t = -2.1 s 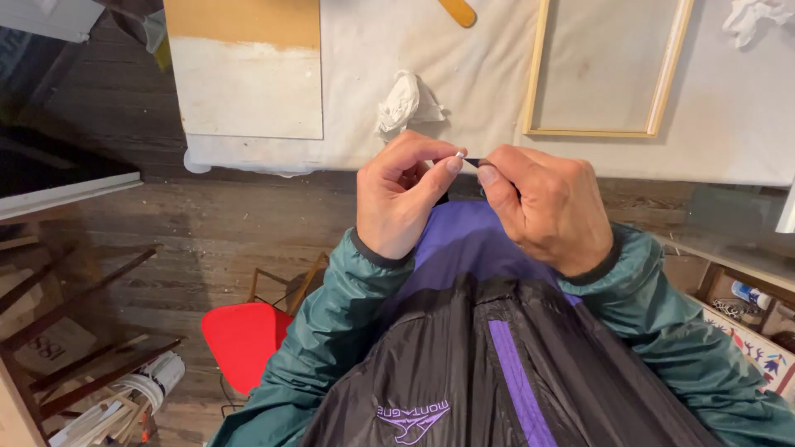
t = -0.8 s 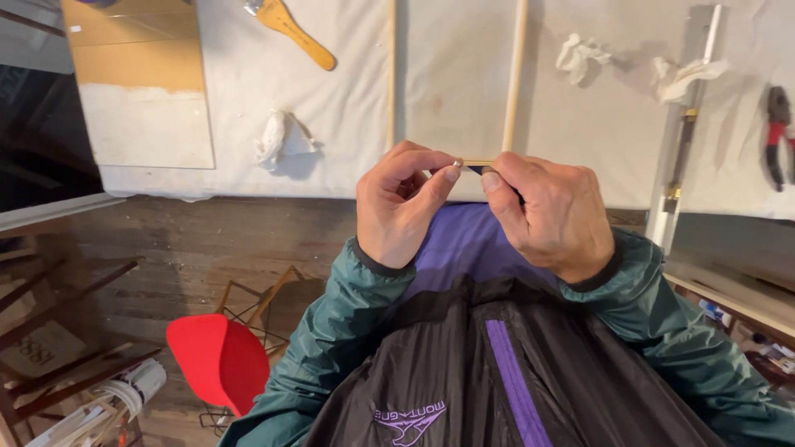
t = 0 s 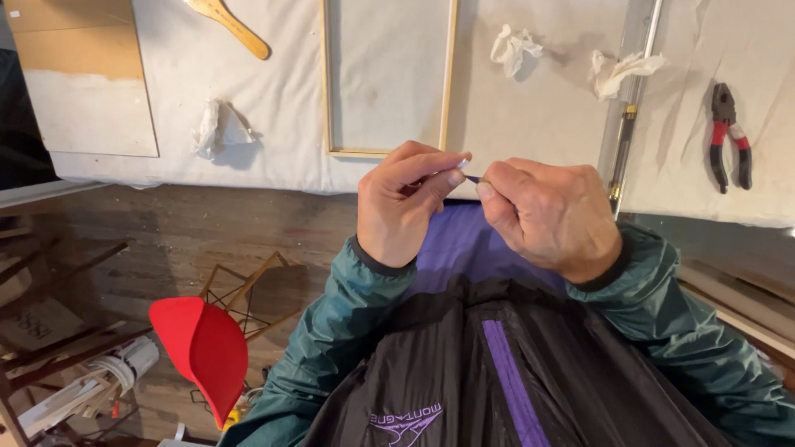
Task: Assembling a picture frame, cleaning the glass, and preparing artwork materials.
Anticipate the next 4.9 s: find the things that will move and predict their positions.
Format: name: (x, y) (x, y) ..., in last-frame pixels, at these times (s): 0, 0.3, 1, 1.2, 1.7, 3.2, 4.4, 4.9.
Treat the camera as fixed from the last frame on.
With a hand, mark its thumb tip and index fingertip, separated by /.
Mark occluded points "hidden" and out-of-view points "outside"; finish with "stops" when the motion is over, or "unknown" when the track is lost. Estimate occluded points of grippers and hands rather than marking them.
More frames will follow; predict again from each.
yellow and black utility knife: (477, 181) (557, 212) (662, 272) (719, 343) (603, 320) (542, 119) (533, 99) (525, 152)
short thin white strip: (461, 165) (481, 169) (359, 110) (308, 93) (329, 131) (387, 153) (386, 151) (394, 148)
left hand: (457, 173)/(463, 158) (481, 180)/(487, 157) (321, 75)/(319, 61) (248, 45)/(248, 30) (335, 82)/(343, 73) (313, 162)/(300, 136) (422, 159)/(426, 146) (427, 157)/(429, 145)
right hand: (484, 181)/(496, 187) (521, 180)/(508, 182) (687, 211)/(687, 217) (752, 307)/(752, 315) (607, 276)/(619, 270) (444, 150)/(443, 149) (538, 141)/(551, 106) (539, 140)/(534, 132)

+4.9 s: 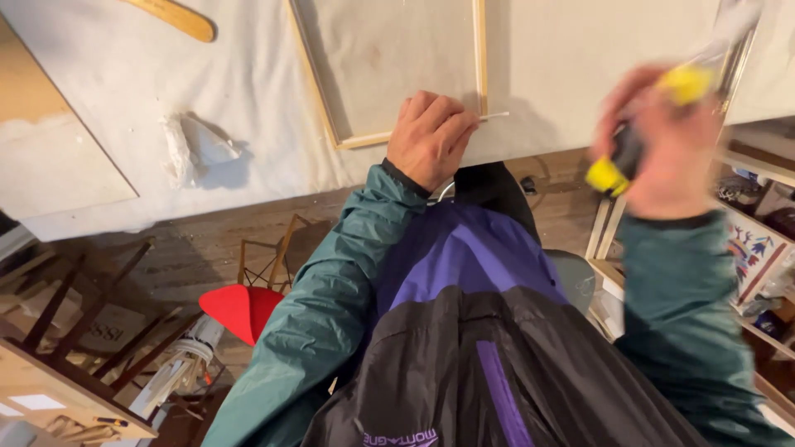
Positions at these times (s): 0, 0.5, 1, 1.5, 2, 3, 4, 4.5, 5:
yellow and black utility knife: (646, 130) (516, 167) (486, 162) (486, 162) (485, 162) (588, 106) (566, 108) (522, 114) (537, 49)
short thin white strip: (429, 127) (430, 126) (428, 125) (426, 126) (425, 126) (388, 132) (385, 131) (379, 129) (408, 122)
left hand: (473, 127)/(475, 115) (470, 128)/(472, 117) (475, 123)/(470, 115) (475, 121)/(468, 115) (473, 123)/(470, 113) (472, 127)/(470, 115) (473, 122)/(465, 109) (470, 124)/(459, 114) (455, 124)/(442, 107)
right hand: (647, 91)/(632, 74) (498, 174)/(513, 162) (471, 170)/(489, 167) (472, 171)/(488, 171) (472, 169)/(489, 175) (570, 115)/(596, 102) (556, 115)/(575, 91) (521, 125)/(523, 93) (508, 82)/(503, 72)

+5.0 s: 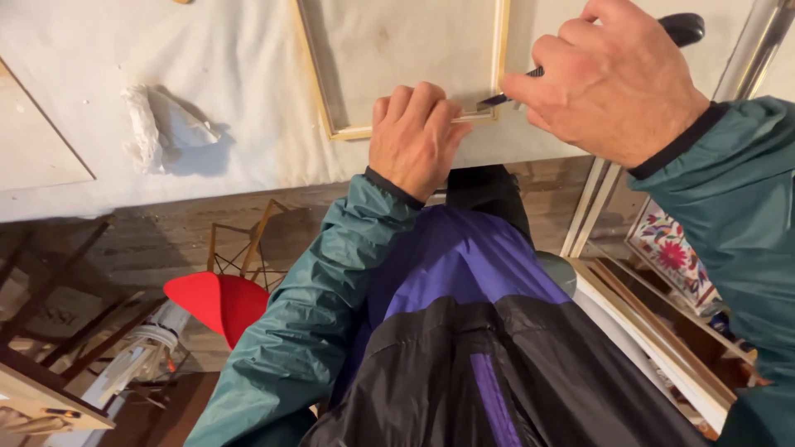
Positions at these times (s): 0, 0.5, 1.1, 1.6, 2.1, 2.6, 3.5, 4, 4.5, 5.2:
yellow and black utility knife: (584, 62) (602, 63) (495, 189) (136, 198) (115, 189) (99, 179) (96, 175) (109, 177) (164, 196) (164, 196)
short thin white strip: (416, 123) (424, 131) (241, 244) (52, 239) (48, 231) (54, 181) (58, 178) (50, 213) (40, 259) (478, 114)
left hand: (466, 128)/(455, 109) (481, 136)/(478, 124) (262, 210)/(248, 199) (61, 212)/(44, 183) (69, 208)/(41, 179) (71, 209)/(41, 180) (72, 207)/(46, 179) (74, 205)/(49, 177) (79, 230)/(40, 223) (302, 174)/(296, 159)
right hand: (532, 90)/(530, 79) (611, 69)/(595, 49) (464, 186)/(454, 144) (112, 225)/(58, 199) (97, 214)/(45, 192) (108, 214)/(40, 192) (104, 203)/(44, 187) (118, 205)/(63, 185) (120, 220)/(60, 207) (561, 127)/(558, 120)

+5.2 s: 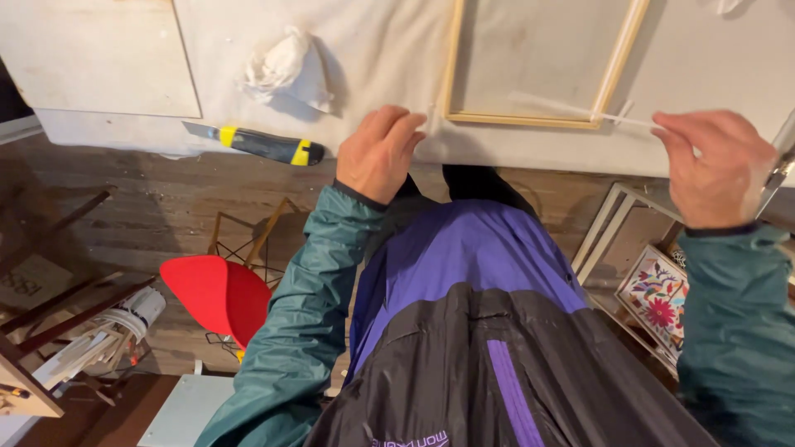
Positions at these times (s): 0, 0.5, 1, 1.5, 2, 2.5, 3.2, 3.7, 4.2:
short thin white strip: (586, 112) (531, 111) (536, 114) (506, 112) (501, 109) (500, 112) (552, 109) (530, 111) (504, 136)
left hand: (417, 137)/(422, 119) (452, 124)/(462, 110) (462, 125)/(459, 114) (582, 139)/(607, 115) (581, 127)/(588, 118) (578, 132)/(592, 112) (534, 128)/(540, 96) (473, 119)/(474, 114) (562, 93)/(555, 72)
right hand: (669, 130)/(669, 122) (596, 114)/(593, 104) (612, 130)/(621, 94) (606, 128)/(609, 105) (604, 125)/(606, 105) (600, 124)/(604, 102) (598, 141)/(600, 109) (585, 130)/(587, 122) (582, 145)/(586, 142)

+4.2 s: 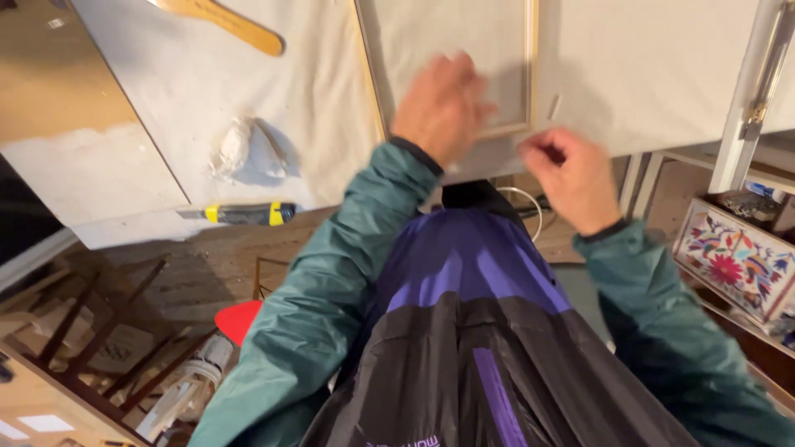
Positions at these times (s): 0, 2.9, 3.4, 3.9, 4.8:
long thin white strip: hidden hidden hidden (589, 196) (527, 151)
left hand: (490, 110)/(477, 93) (407, 216)/(407, 210) (473, 219)/(503, 180) (418, 221)/(414, 208) (361, 190)/(350, 166)

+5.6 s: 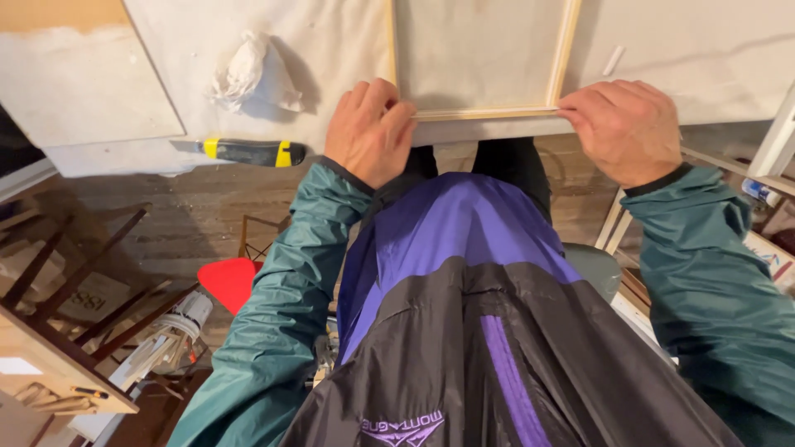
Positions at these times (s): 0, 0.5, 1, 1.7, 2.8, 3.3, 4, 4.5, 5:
yellow and black utility knife: (246, 151) (246, 151) (246, 151) (598, 21) (544, 150) (547, 148) (547, 149) (545, 148) (594, 149)
long thin white strip: (565, 110) (585, 106) (596, 104) (686, 87) (620, 96) (627, 96) (639, 95) (633, 96) (651, 81)
left hand: (412, 124)/(416, 115) (524, 126)/(545, 105) (537, 139)/(545, 102) (529, 130)/(548, 98) (549, 109)/(548, 97) (549, 108)/(546, 98) (551, 109)/(550, 97) stops
right hand: (563, 111)/(575, 111) (564, 113)/(576, 109) (289, 152)/(282, 139) (563, 43)/(565, 41) (528, 158)/(556, 155) (530, 158)/(559, 154) (531, 160)/(559, 153) (530, 160)/(558, 153) (574, 153)/(603, 141)

